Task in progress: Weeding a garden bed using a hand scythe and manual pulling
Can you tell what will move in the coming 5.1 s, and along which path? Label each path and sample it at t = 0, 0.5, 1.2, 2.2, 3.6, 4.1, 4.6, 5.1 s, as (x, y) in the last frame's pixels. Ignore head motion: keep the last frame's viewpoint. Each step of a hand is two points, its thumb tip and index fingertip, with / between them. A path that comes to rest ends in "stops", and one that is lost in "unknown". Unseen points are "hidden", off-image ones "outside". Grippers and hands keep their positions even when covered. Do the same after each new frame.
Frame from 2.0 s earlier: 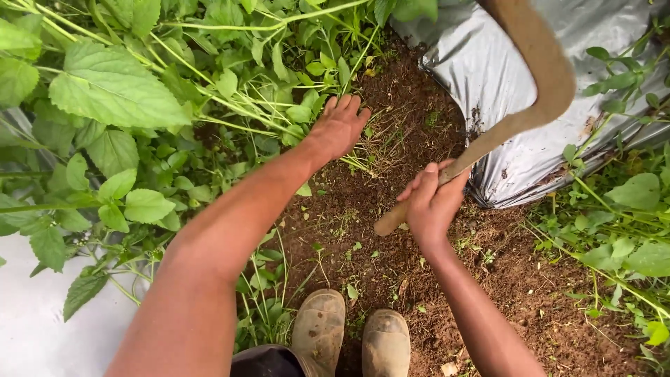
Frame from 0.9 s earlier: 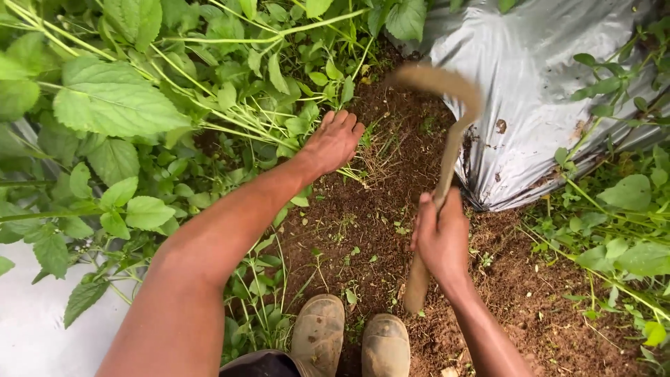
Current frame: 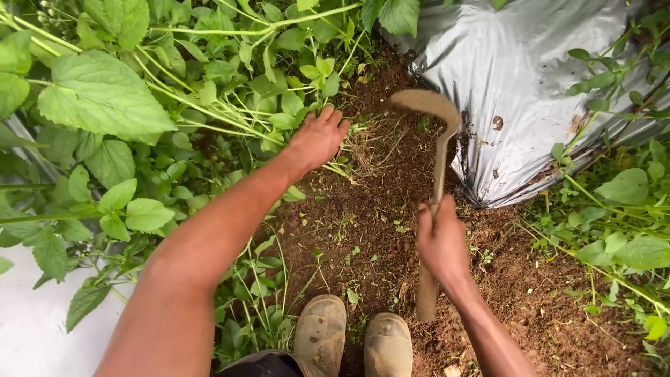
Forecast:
hand sickle with wooden handle: (440, 178) (437, 189) (444, 157) (449, 181) (448, 184) (441, 143) (410, 173) (399, 199)
handful of long-stemmed weeds: (239, 120) (237, 125) (232, 136) (216, 172) stops
left hand: (334, 141)/(342, 134) (341, 155)/(345, 143) (340, 169)/(342, 156) (362, 162)/(352, 155) (330, 175)/(328, 154) (333, 122)/(343, 111) (337, 126)/(349, 118) (326, 154)/(331, 155)
right hand: (429, 216)/(423, 212) (426, 221)/(418, 218) (412, 190)/(412, 180) (434, 210)/(430, 206) (432, 209)/(429, 208) (412, 178)/(411, 162) (400, 198)/(396, 196) (391, 218)/(386, 219)

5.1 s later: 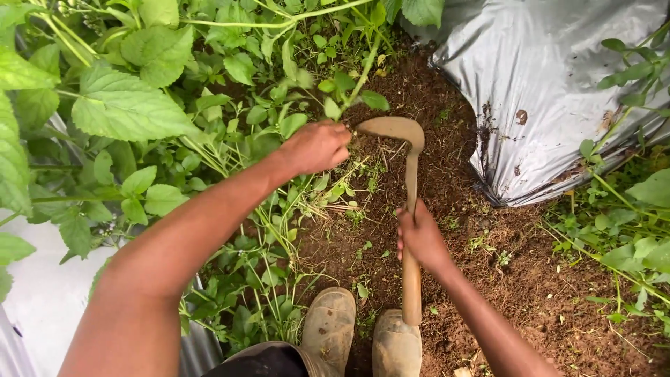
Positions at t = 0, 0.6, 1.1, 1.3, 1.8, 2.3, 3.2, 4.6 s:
hand sickle with wooden handle: (411, 194) (407, 208) (428, 155) (405, 209) (434, 219) (473, 174) (491, 173) (424, 211)
left hand: (339, 146)/(344, 148) (339, 154)/(337, 153) (322, 181)/(329, 165) (329, 174)/(341, 155) (378, 176)/(358, 152) (377, 167)/(357, 155) (420, 119)/(392, 108) (349, 225)/(364, 168)
right hand: (403, 212)/(398, 214) (401, 224)/(397, 230) (414, 177)/(409, 175) (399, 225)/(395, 230) (427, 247)/(423, 244) (455, 204)/(451, 203) (464, 209)/(465, 201) (420, 235)/(415, 235)

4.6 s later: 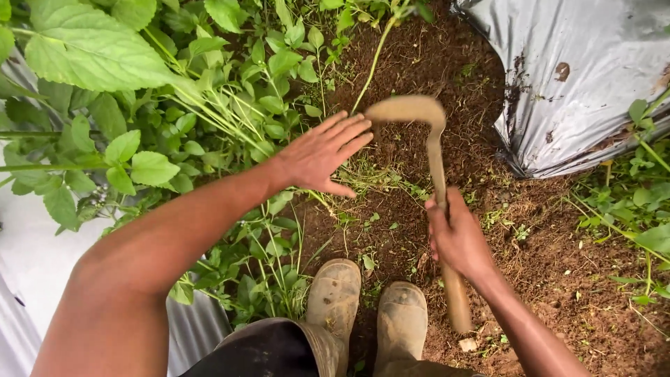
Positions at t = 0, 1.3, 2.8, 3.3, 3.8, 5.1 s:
hand sickle with wooden handle: (439, 183) (469, 190) (471, 222) (503, 323) outside hidden
handful of long-stemmed weeds: (232, 126) (232, 126) (232, 126) (264, 214) (216, 310) outside
left hand: (356, 198)/(374, 136) (369, 205)/(379, 127) (293, 192)/(342, 194) (351, 268)/(348, 264) (424, 353)/(397, 323) unknown
right hand: (433, 209)/(427, 210) (463, 221)/(460, 218) (465, 249)/(459, 248) (502, 371)/(495, 367) outside unknown

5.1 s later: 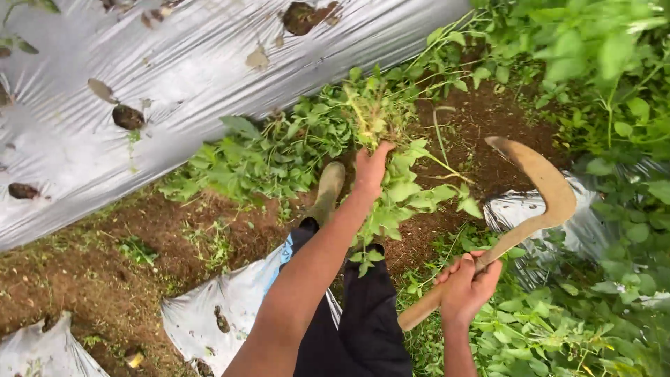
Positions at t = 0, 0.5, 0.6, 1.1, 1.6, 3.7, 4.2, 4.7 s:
hand sickle with wooden handle: (502, 246) (398, 214) (384, 214) (404, 161) (429, 103) (381, 207) (393, 214) (391, 113)
handful of long-stemmed weeds: (393, 162) (300, 158) (286, 147) (286, 147) (286, 147) hidden hidden hidden
large bundle of leafy weeds: (288, 147) (288, 147) (288, 147) (288, 147) (288, 147) (288, 157) (272, 153) (282, 142)
left hand: (392, 145)/(387, 148) (247, 173)/(233, 186) (242, 191)/(250, 195) (295, 180)/(292, 187) (334, 144)/(324, 168) (298, 177)/(312, 161) (297, 202)/(294, 196) (310, 195)/(310, 191)
right hand: (468, 260)/(472, 254) (383, 236)/(383, 233) (376, 233)/(374, 230) (402, 172)/(405, 169) (433, 118)/(433, 114) (372, 225)/(374, 222) (382, 224)/(383, 224) (381, 119)/(382, 118)

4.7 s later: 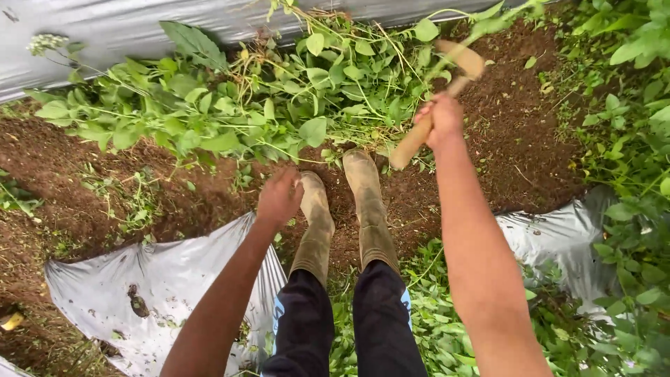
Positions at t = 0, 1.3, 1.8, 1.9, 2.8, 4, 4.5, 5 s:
hand sickle with wooden handle: (448, 96) (375, 100) (320, 151) (322, 160) (322, 135) (326, 175) (332, 186) (414, 139)
large bundle of leafy weeds: (272, 96) (264, 90) (243, 105) (244, 112) (252, 132) (276, 129) (260, 130) (264, 135)
left hand: (300, 186)/(301, 180) (279, 129)/(274, 104) (292, 121)/(297, 90) (297, 128)/(301, 101) (256, 191)/(237, 191) (294, 106)/(257, 133) (278, 131)/(262, 151) (279, 152)/(262, 159)
right hand: (432, 101)/(432, 99) (361, 104)/(362, 102) (308, 170)/(311, 166) (312, 180)/(314, 175) (314, 154)/(317, 150) (317, 187)/(322, 179) (323, 203)/(325, 195) (400, 141)/(400, 140)

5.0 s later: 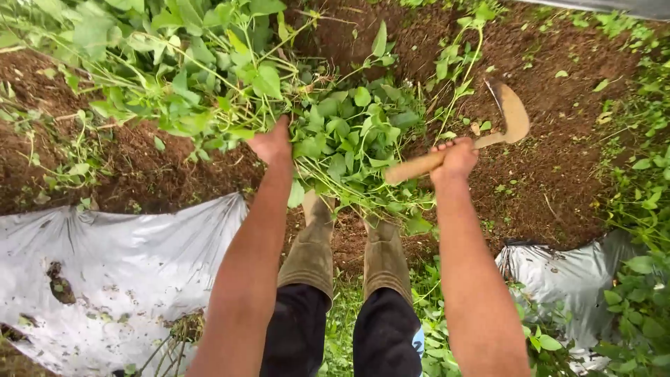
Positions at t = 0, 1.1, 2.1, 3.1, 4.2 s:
hand sickle with wooden handle: (476, 145) (312, 247) hidden hidden hidden
large bundle of leafy weeds: (267, 94) (217, 137) hidden hidden hidden
left hand: (290, 121)/(263, 126) (268, 161)/(232, 168) unknown
right hand: (456, 144)/(456, 142) (292, 255)/(297, 252) unknown

